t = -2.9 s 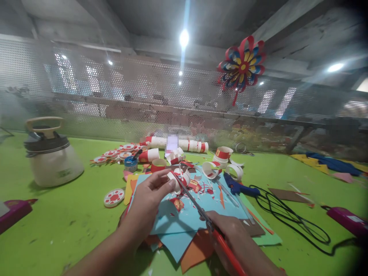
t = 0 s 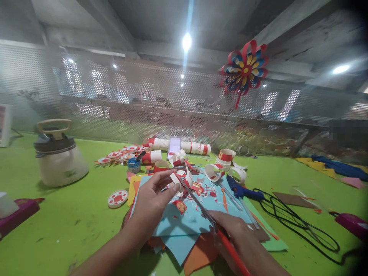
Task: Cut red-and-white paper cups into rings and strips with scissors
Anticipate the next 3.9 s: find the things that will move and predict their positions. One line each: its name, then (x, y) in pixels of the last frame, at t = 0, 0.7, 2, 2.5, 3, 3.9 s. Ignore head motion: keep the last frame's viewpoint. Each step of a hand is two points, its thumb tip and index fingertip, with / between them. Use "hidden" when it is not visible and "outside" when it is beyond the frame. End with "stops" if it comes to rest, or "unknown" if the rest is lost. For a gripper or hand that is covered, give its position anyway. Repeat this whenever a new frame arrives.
right hand: (211, 230)/(197, 223) (212, 231)/(202, 229) (212, 231)/(201, 225) (212, 231)/(198, 219) (212, 231)/(201, 218) (212, 228)/(202, 227)

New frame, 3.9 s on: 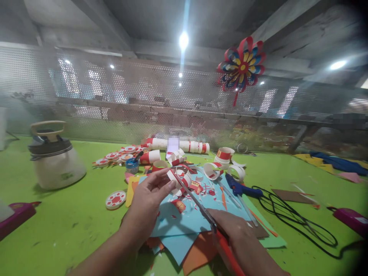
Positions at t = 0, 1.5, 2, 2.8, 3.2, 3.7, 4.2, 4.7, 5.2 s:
scissors with red and yellow handles: (212, 222) (215, 219) (215, 219) (213, 221) (214, 218) (215, 218) (216, 205) (206, 212) (204, 217)
round white paper cup base: (173, 179) (173, 179) (173, 178) (173, 178) (173, 180) (176, 180) (174, 183) (163, 179) (162, 177)
left hand: (176, 181)/(173, 171) (178, 183)/(173, 170) (179, 183)/(171, 170) (178, 182)/(172, 169) (180, 185)/(174, 169) (182, 187)/(174, 170) (171, 178)/(176, 168) (161, 170)/(169, 168) (163, 170)/(166, 167)
right hand: (210, 227)/(200, 226) (211, 229)/(203, 216) (212, 230)/(204, 215) (215, 230)/(203, 218) (217, 232)/(204, 209) (212, 227)/(203, 217) (220, 215)/(210, 212) (203, 220)/(203, 209) (203, 230)/(206, 218)

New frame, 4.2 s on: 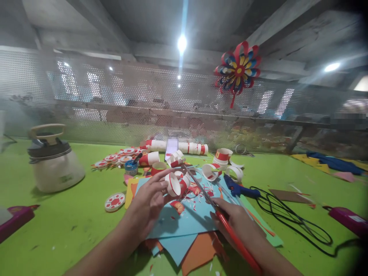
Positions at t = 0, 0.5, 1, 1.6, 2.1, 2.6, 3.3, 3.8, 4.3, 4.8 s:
scissors with red and yellow handles: (214, 205) (204, 212) (202, 217) (198, 221) (200, 222) stops
round white paper cup base: (173, 185) (162, 180) (161, 179) (161, 185) (158, 179) (168, 188) (179, 204) (180, 201) (182, 198) (183, 196)
left hand: (169, 180)/(174, 170) (159, 172)/(167, 170) (161, 172)/(164, 169) (163, 174)/(167, 178) (162, 171)/(163, 166) (168, 177)/(174, 175) (186, 207)/(191, 192) (207, 255)/(216, 244) (209, 262)/(219, 254) (193, 201)/(188, 188)
right hand: (217, 216)/(208, 212) (201, 221)/(202, 210) (201, 231)/(204, 219) (198, 237)/(198, 218) (202, 235)/(197, 219) (209, 234)/(196, 218) (213, 202)/(207, 197) (177, 248)/(176, 245) (183, 242)/(180, 237) (234, 167)/(232, 171)

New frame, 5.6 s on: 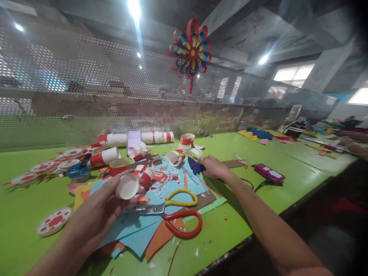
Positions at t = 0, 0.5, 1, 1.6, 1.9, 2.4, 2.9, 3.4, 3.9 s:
round white paper cup base: (128, 186) (141, 200) (141, 207) (143, 208) (145, 208) (145, 210) (142, 198) (150, 204) (153, 204)
left hand: (127, 177)/(136, 174) (143, 194)/(150, 183) (144, 195)/(151, 200) (150, 202)/(156, 191) (149, 199)/(157, 189) (148, 195)/(156, 198) (147, 195)/(153, 188) (154, 214)/(159, 192) (159, 216)/(159, 197)
right hand: (201, 170)/(200, 165) (203, 171)/(202, 165) (203, 170)/(203, 166) (203, 168)/(204, 164) (203, 158)/(206, 159) (192, 163)/(191, 166) (186, 164)/(190, 168) (178, 179)/(178, 181) (171, 197)/(164, 185)

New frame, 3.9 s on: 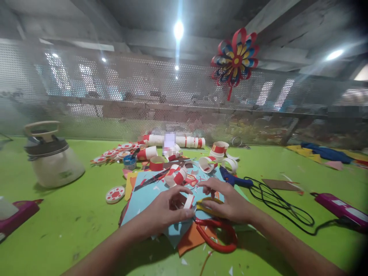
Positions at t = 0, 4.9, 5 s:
round white paper cup base: (189, 202) (205, 197) (205, 197)

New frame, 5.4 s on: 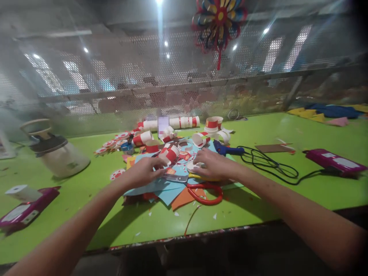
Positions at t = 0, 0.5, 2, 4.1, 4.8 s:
scissors with red and yellow handles: (187, 180) (187, 180) (207, 144) (212, 142) (195, 167)
round white paper cup base: (193, 166) (199, 155) (203, 158) stops
curled red-and-white paper cup wall: (169, 155) (169, 155) (169, 155) (171, 153) (154, 156)
left hand: (164, 168)/(166, 169) (159, 161)/(162, 164) (162, 166)/(163, 169) (167, 156)/(172, 141) (150, 155)/(152, 151)
right hand: (194, 167)/(196, 168) (200, 158)/(200, 161) (205, 156)/(202, 142) (209, 153)/(206, 140) (199, 172)/(192, 162)

